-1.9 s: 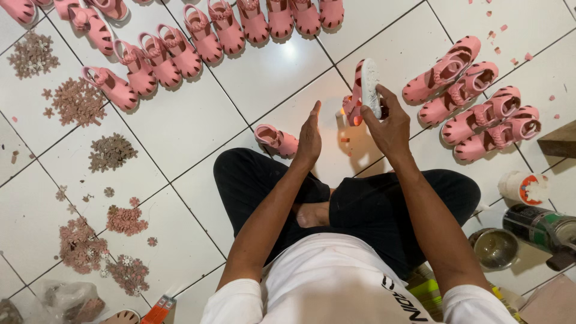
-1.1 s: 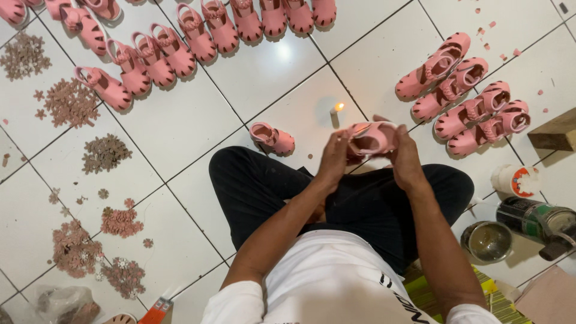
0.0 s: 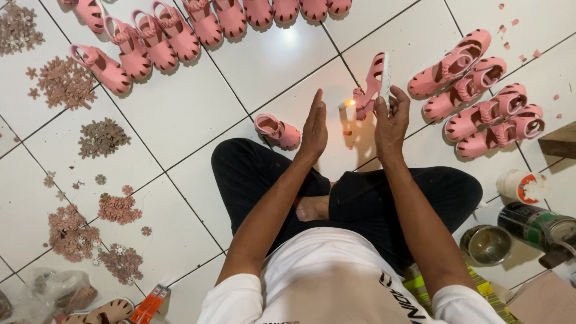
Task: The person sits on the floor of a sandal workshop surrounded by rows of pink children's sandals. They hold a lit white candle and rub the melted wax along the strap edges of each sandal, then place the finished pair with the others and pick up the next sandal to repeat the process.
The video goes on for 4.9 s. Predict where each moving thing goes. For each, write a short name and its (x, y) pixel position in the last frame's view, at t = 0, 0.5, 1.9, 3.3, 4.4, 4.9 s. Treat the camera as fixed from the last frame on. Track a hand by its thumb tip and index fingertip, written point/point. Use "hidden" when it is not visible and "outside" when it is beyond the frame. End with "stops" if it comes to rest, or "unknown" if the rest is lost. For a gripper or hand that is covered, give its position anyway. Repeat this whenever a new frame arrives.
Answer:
pink child's sandal: (373, 87) (373, 88) (373, 100) (373, 113) (371, 189) (381, 234)
left hand: (322, 104)/(321, 88) (323, 105)/(321, 89) (315, 111)/(324, 104) (317, 115)/(325, 109) (329, 142)/(373, 149) (313, 147)/(376, 182)
right hand: (379, 98)/(389, 86) (378, 97)/(386, 87) (390, 97)/(377, 92) (390, 103)/(375, 107) (409, 144)/(403, 122) (357, 197)/(351, 173)

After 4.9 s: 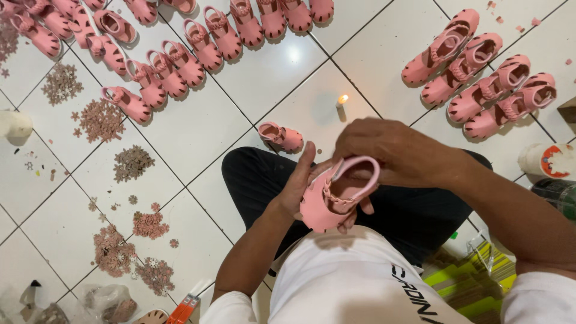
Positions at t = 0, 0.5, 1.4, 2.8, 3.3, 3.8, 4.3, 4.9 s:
pink child's sandal: (337, 193) hidden (351, 198) (392, 118) (369, 107) stops
pink child's sandal: (281, 138) (281, 138) (281, 138) (285, 136) (315, 139) (378, 92) (359, 77) (366, 76)
left hand: (304, 141)/(370, 167) (319, 149)/(374, 178) (337, 147)/(377, 197) (288, 134)/(277, 126) (303, 139)/(305, 138) (319, 100)/(330, 96) (325, 94)/(327, 80) (330, 94)/(334, 80)
right hand: (349, 182)/(339, 159) (367, 190)/(345, 166) (355, 182)/(356, 169) (396, 112)/(408, 109) (348, 169)/(353, 143) (389, 110)/(399, 90) (367, 92)/(380, 74) (374, 97)/(391, 79)

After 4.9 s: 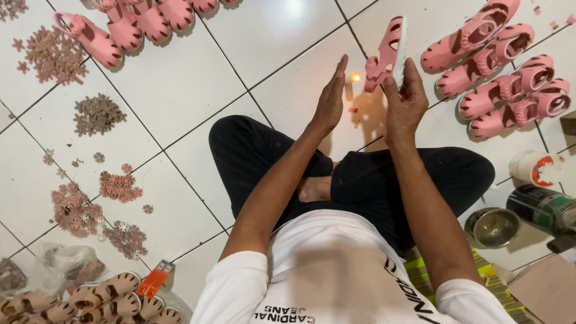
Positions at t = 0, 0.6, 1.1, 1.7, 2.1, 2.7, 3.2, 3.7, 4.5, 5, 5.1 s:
pink child's sandal: (387, 56) (375, 62) (375, 62) (378, 119) (389, 113) (368, 73) (369, 73) (368, 111) (416, 128) (409, 145) (412, 147)
left hand: (341, 69)/(346, 52) (339, 73)/(344, 56) (336, 74)/(341, 58) (351, 90)/(360, 78) (365, 120)/(381, 131) (353, 122)/(367, 133) (351, 124)/(360, 123) (341, 98)/(364, 98) (386, 108)/(391, 88) (391, 145)/(385, 114) (392, 147)/(386, 117)
right hand: (388, 80)/(408, 61) (373, 87)/(394, 66) (371, 86)/(393, 64) (406, 105)/(390, 111) (403, 116)/(394, 100) (379, 60)/(384, 59) (376, 64)/(384, 60) (387, 102)/(374, 99) (453, 125)/(440, 110) (406, 152)/(404, 133) (405, 152)/(404, 135)

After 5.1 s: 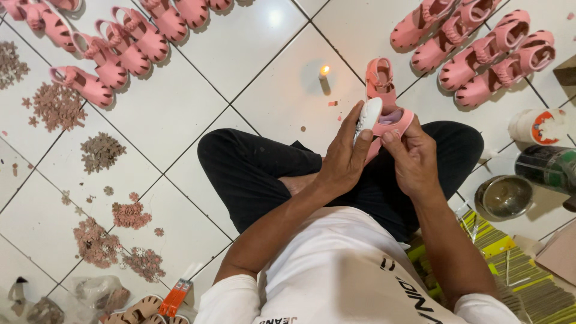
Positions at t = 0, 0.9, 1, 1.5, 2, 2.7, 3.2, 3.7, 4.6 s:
pink child's sandal: (381, 81) (381, 81) (381, 81) (381, 81) (381, 81) (375, 86) (384, 110) (342, 158) outside
pink child's sandal: (382, 126) (335, 169) (334, 166) (329, 169) (321, 168) (296, 138) (298, 158) (290, 186) (370, 50)
left hand: (367, 130)/(360, 102) (322, 114)/(362, 153) (320, 116)/(356, 153) (321, 122)/(348, 165) (306, 145)/(341, 152) (270, 110)/(310, 119) (276, 107)/(320, 116) (299, 140)/(324, 144) (288, 98)/(267, 62)
right hand: (383, 133)/(380, 117) (344, 162)/(333, 131) (345, 161)/(335, 127) (339, 165)/(330, 136) (345, 144)/(326, 116) (374, 95)/(391, 84) (409, 109)/(395, 87) (358, 172)/(349, 131) (364, 29)/(387, 29)

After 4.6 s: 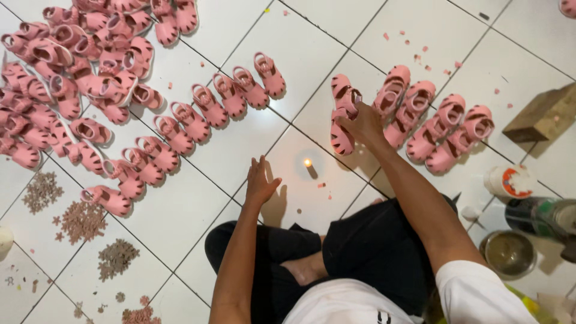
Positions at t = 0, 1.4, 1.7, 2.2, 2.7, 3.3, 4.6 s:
pink child's sandal: (344, 96) (363, 83) stops
pink child's sandal: (342, 135) (335, 103) stops
pink child's sandal: (270, 76) (272, 80) (262, 142) (273, 186) (278, 231) (306, 226) (319, 153)
pink child's sandal: (251, 88) (263, 100) (253, 155) (249, 184) (243, 186) stops
left hand: (283, 179)/(261, 151) (286, 183)/(260, 153) (244, 164)/(255, 153) (251, 179)/(220, 173) (266, 187)/(301, 172) (289, 188)/(314, 178) (296, 146)/(299, 130)
right hand: (336, 118)/(354, 116) (280, 101)/(267, 87) (270, 154)/(263, 147) (293, 182)/(287, 164) (334, 201)/(332, 179) (335, 211)/(316, 209) (338, 141)/(342, 125)

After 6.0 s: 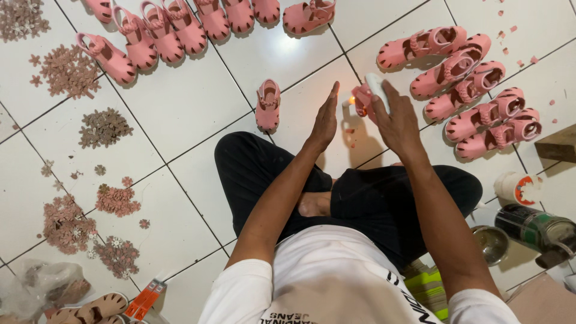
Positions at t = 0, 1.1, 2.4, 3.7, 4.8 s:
pink child's sandal: (370, 99) (367, 90) (370, 143) (375, 162) (371, 161)
left hand: (333, 91)/(338, 78) (325, 91)/(330, 79) (355, 145)/(367, 133) (368, 188)/(374, 138) (369, 177)/(369, 137)
right hand: (374, 97)/(384, 81) (373, 112)/(382, 77) (396, 124)/(380, 121) (374, 158)/(382, 148) (381, 153)/(375, 154)

